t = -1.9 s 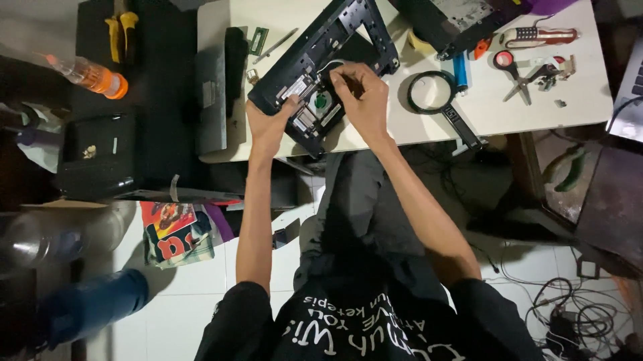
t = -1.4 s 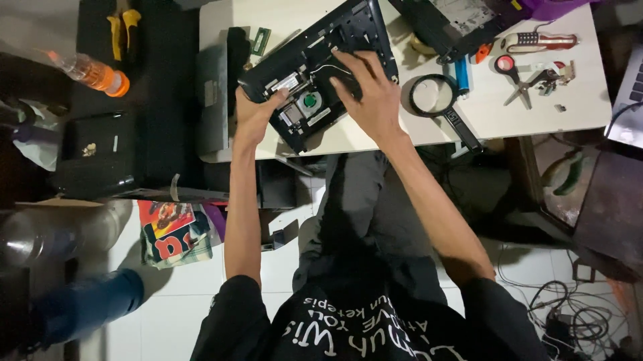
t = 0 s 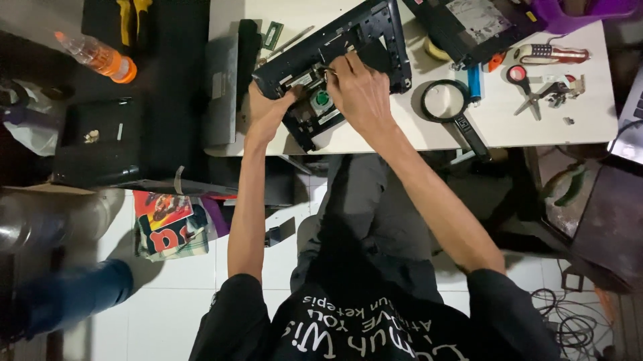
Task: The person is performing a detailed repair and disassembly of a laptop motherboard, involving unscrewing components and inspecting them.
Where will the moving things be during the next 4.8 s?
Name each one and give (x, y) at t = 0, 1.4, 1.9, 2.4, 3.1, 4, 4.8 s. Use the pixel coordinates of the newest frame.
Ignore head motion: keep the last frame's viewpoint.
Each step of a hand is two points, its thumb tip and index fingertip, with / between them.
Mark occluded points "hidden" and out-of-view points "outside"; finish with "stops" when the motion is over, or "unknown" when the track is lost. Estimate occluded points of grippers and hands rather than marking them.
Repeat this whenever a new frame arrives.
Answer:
small dark-handled screwdriver: hidden hidden hidden hidden hidden (395, 136) (375, 151)
thin metal tweezers: (328, 69) (335, 76) (329, 62) (343, 57) (471, 85) hidden (424, 124)
left hand: (295, 92)/(290, 84) (295, 90)/(283, 78) (294, 90)/(287, 80) (297, 88)/(287, 79) (264, 78)/(254, 63) (390, 137)/(400, 133) (366, 151)/(378, 151)
right hand: (335, 72)/(339, 70) (338, 80)/(341, 77) (328, 61)/(331, 55) (340, 61)/(340, 47) (476, 99)/(472, 86) (433, 123)/(425, 118) (419, 126)/(420, 125)

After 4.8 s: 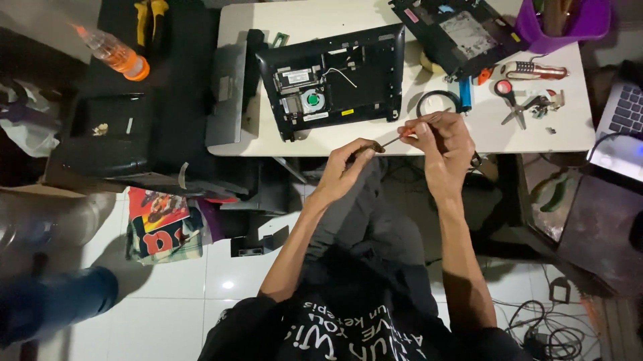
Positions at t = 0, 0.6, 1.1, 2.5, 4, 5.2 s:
small dark-handled screwdriver: (380, 147) (360, 153) hidden hidden hidden (307, 93)
thin metal tweezers: (427, 122) (391, 137) hidden (324, 68) (321, 73) (318, 78)
left hand: (370, 148)/(381, 150) (358, 151)/(367, 160) (331, 114)/(331, 113) (317, 91)/(308, 81) (318, 97)/(313, 83) (314, 90)/(307, 77)
right hand: (422, 124)/(423, 123) (377, 142)/(377, 145) (404, 87)/(410, 87) (328, 66)/(328, 63) (322, 66)/(318, 62) (323, 65)/(320, 62)

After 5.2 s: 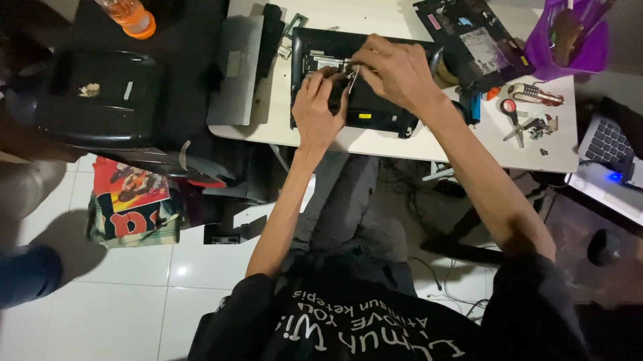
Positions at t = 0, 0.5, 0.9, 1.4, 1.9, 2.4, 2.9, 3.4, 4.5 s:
small dark-handled screwdriver: (339, 90) (371, 107) (385, 109) (381, 99) stops
left hand: (346, 88)/(342, 74) (344, 84)/(345, 66) (367, 76)/(358, 75) (364, 67)/(366, 60) (367, 62)/(367, 56) (360, 72)/(364, 59) (361, 71)/(363, 63) (358, 71)/(363, 62) (360, 66)/(361, 60)
right hand: (362, 64)/(359, 60) (378, 117)/(368, 94) (380, 111)/(377, 100) (381, 106)/(376, 93) (378, 107)/(375, 96) (378, 105)/(376, 94) stops

